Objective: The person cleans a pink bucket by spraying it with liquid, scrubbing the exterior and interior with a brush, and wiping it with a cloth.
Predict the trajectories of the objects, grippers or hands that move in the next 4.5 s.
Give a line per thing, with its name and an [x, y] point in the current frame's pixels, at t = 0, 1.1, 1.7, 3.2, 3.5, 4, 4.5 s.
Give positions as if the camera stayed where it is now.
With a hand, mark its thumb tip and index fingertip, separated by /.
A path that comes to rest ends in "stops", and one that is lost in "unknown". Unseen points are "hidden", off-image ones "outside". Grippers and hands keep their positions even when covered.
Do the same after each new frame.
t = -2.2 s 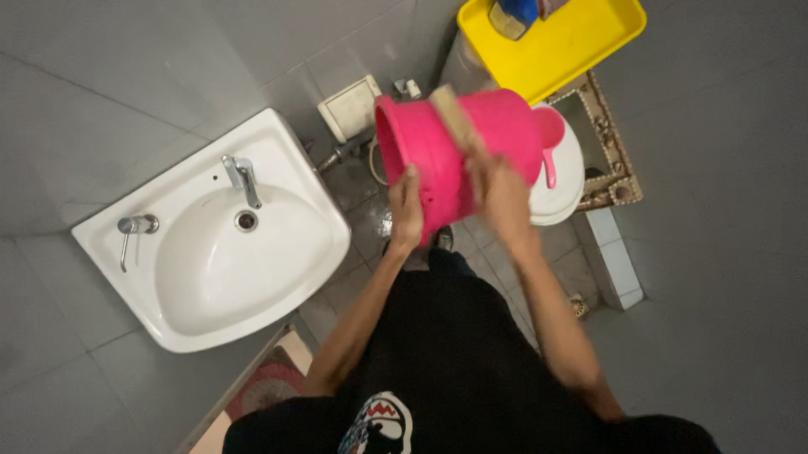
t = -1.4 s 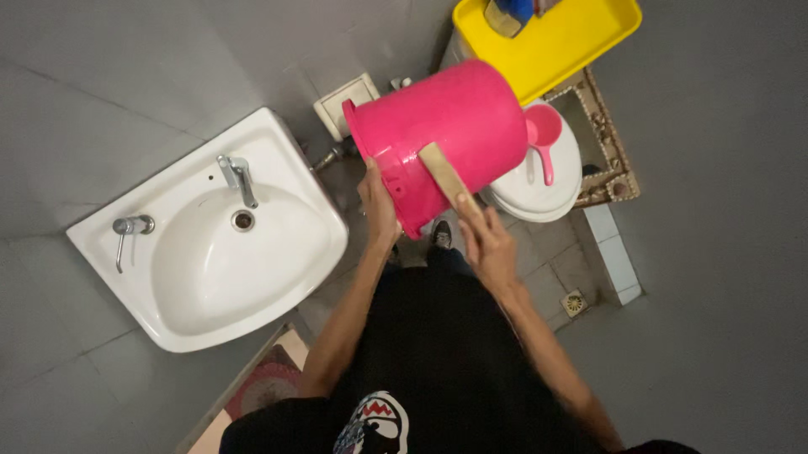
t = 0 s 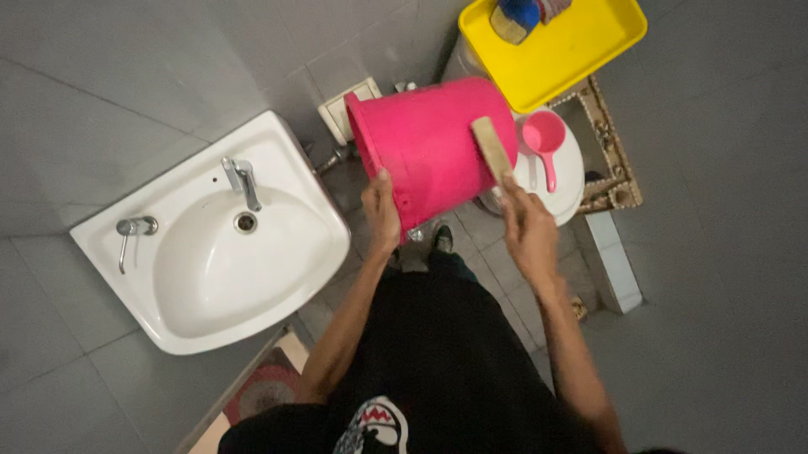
pink plastic bucket: [433, 151] [446, 148] [445, 154] [433, 155] [435, 146] [455, 135] [465, 131]
wooden scrub brush: [496, 159] [425, 176] [494, 118] [467, 145] [496, 127] [419, 178] [435, 182]
left hand: [385, 172]/[396, 195] [384, 170]/[406, 188] [418, 179]/[426, 181] [414, 178]/[415, 171] [408, 175]/[410, 187] [380, 158]/[411, 167] [388, 153]/[418, 170]
right hand: [509, 198]/[512, 176] [449, 211]/[447, 190] [496, 156]/[495, 135] [474, 189]/[474, 174] [506, 166]/[497, 165] [427, 230]/[430, 192] [443, 228]/[445, 193]

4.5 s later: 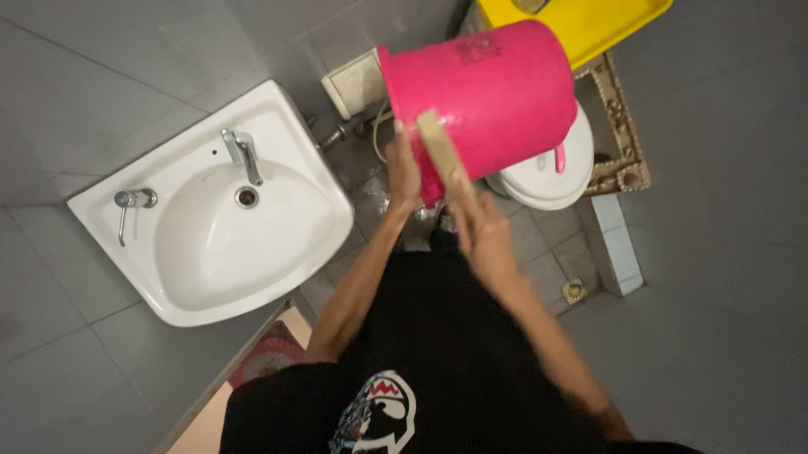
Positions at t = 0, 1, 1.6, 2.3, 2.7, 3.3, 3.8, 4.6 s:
pink plastic bucket: [477, 106] [460, 108] [464, 104] [459, 116] [460, 116] [464, 123] [464, 117] [433, 120]
wooden scrub brush: [446, 158] [484, 122] [525, 90] [536, 123] [559, 97] [465, 126] [449, 107] [531, 27]
left hand: [397, 129]/[428, 148] [386, 129]/[406, 159] [387, 137]/[406, 159] [386, 139]/[404, 169] [393, 144]/[400, 176] [398, 148]/[412, 174] [396, 147]/[411, 171] [373, 144]/[391, 167]
right hand: [452, 205]/[455, 170] [490, 178]/[486, 150] [524, 153]/[520, 130] [531, 174]/[533, 150] [548, 153]/[552, 140] [485, 159]/[485, 137] [460, 154]/[466, 138] [554, 64]/[564, 22]

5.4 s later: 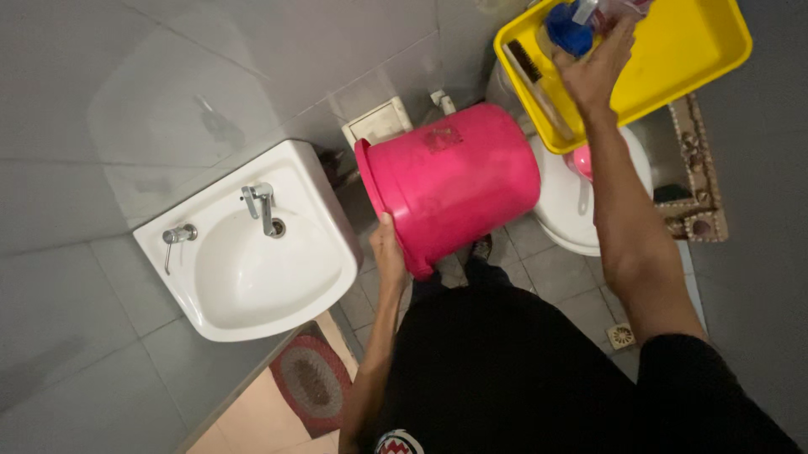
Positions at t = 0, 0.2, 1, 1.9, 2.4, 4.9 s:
pink plastic bucket: [447, 184] [445, 181] [442, 181] [461, 227] [453, 219] [446, 193]
blue spray bottle: [569, 28] [571, 32] [559, 233] [487, 362] [509, 343] [576, 62]
left hand: [383, 216]/[410, 217] [390, 214]/[409, 209] [393, 212]/[409, 199] [410, 242]/[402, 218] [421, 272]/[411, 227] [407, 241]/[395, 205]
right hand: [562, 53]/[613, 14] [557, 19]/outside [542, 208]/[542, 196] [467, 356]/[472, 356] [505, 333]/[502, 330] [577, 67]/[613, 45]

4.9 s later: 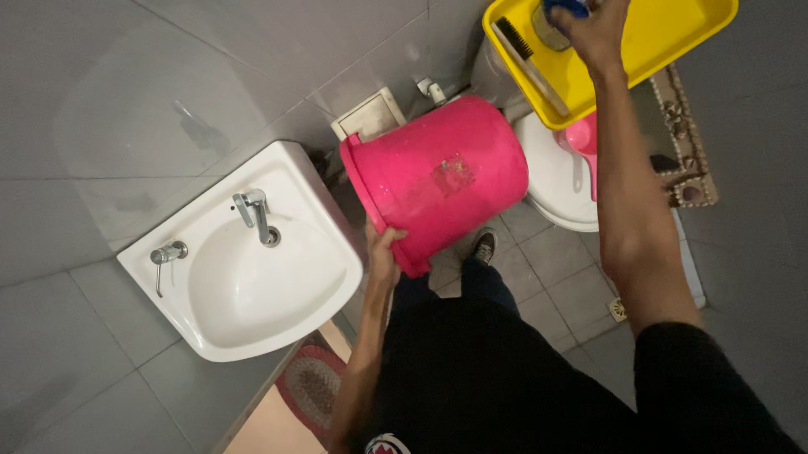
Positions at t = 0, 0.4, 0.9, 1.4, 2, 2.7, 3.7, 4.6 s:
pink plastic bucket: [434, 179] [439, 174] [444, 172] [488, 187] [502, 227] [521, 231] [509, 223] [507, 214]
wooden scrub brush: [532, 67] [528, 57] [547, 43] [528, 218] [574, 219] [506, 199] [551, 213] [493, 226]
left hand: [400, 235]/[383, 199] [405, 226]/[388, 188] [402, 204]/[395, 179] [410, 199]/[419, 178] [427, 227]/[446, 212] [440, 221]/[466, 213] [428, 210]/[453, 201] [428, 198]/[453, 185]
right hand: [561, 23]/outside [542, 93]/[551, 71] [578, 94]/[587, 66] [537, 305]/[551, 277] [554, 322]/[573, 300] [494, 311]/[508, 295] [524, 304]/[540, 287] [479, 308]/[490, 289]

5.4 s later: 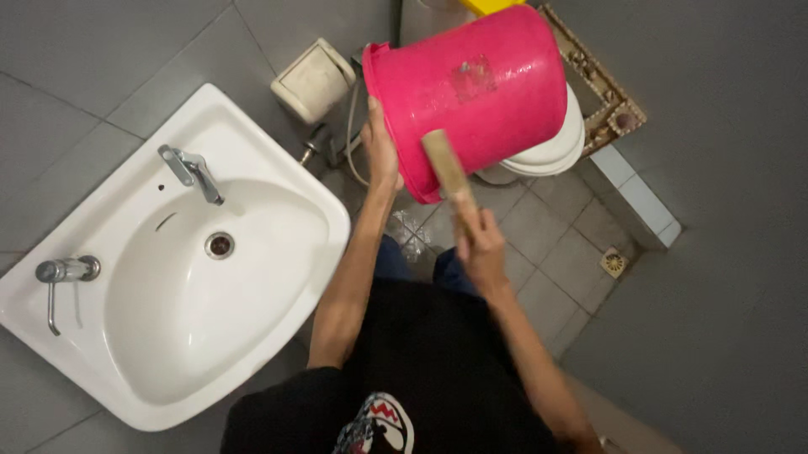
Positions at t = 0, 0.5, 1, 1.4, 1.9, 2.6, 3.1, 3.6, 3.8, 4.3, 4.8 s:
pink plastic bucket: [465, 98] [455, 99] [453, 104] [456, 117] [456, 121] [452, 111] [456, 108] [456, 98] [458, 82] [451, 74] [424, 84]
wooden scrub brush: [453, 183] [528, 132] [482, 136] [526, 104] [505, 102] [501, 95] [432, 105] [429, 97] [423, 129] [477, 84] [452, 100]
left hand: [372, 102]/[401, 96] [366, 107]/[388, 99] [379, 105]/[398, 99] [397, 117]/[409, 111] [404, 123]/[415, 123] [399, 124]/[411, 122] [396, 116]/[412, 121] [387, 105]/[405, 101] [386, 87]/[403, 80] [408, 95]/[409, 77] [420, 120]/[409, 85]
right hand: [464, 217]/[468, 186] [495, 194]/[503, 172] [495, 182]/[502, 153] [521, 152]/[529, 126] [497, 156]/[502, 131] [491, 153]/[494, 129] [446, 154]/[447, 122] [433, 163]/[436, 125] [431, 182]/[432, 145] [472, 146]/[479, 112] [458, 152]/[461, 123]

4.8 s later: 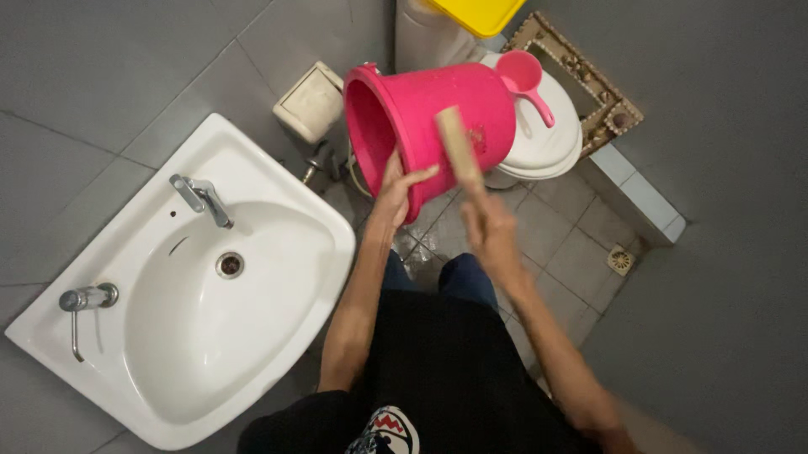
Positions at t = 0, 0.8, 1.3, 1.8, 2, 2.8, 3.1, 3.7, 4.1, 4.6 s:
pink plastic bucket: [431, 132] [463, 138] [470, 139] [475, 142] [475, 137] [460, 145] [462, 136] [479, 137] [459, 137] [439, 142]
wooden scrub brush: [461, 154] [482, 119] [441, 115] [432, 177] [455, 160] [543, 142] [571, 129] [487, 129] [536, 101] [475, 159]
left hand: [428, 169]/[415, 133] [416, 161]/[425, 170] [407, 158]/[417, 180] [396, 151]/[420, 161] [398, 150]/[419, 169] [400, 155]/[410, 182] [394, 151]/[411, 173] [417, 160]/[434, 168] [427, 166]/[434, 173] [422, 168]/[411, 146]
right hand: [469, 203]/[470, 176] [494, 165]/[496, 141] [447, 184]/[449, 153] [437, 231]/[441, 198] [458, 220]/[461, 188] [520, 203]/[529, 179] [544, 192]/[557, 168] [503, 183]/[500, 170] [528, 155]/[527, 136] [493, 209]/[490, 175]

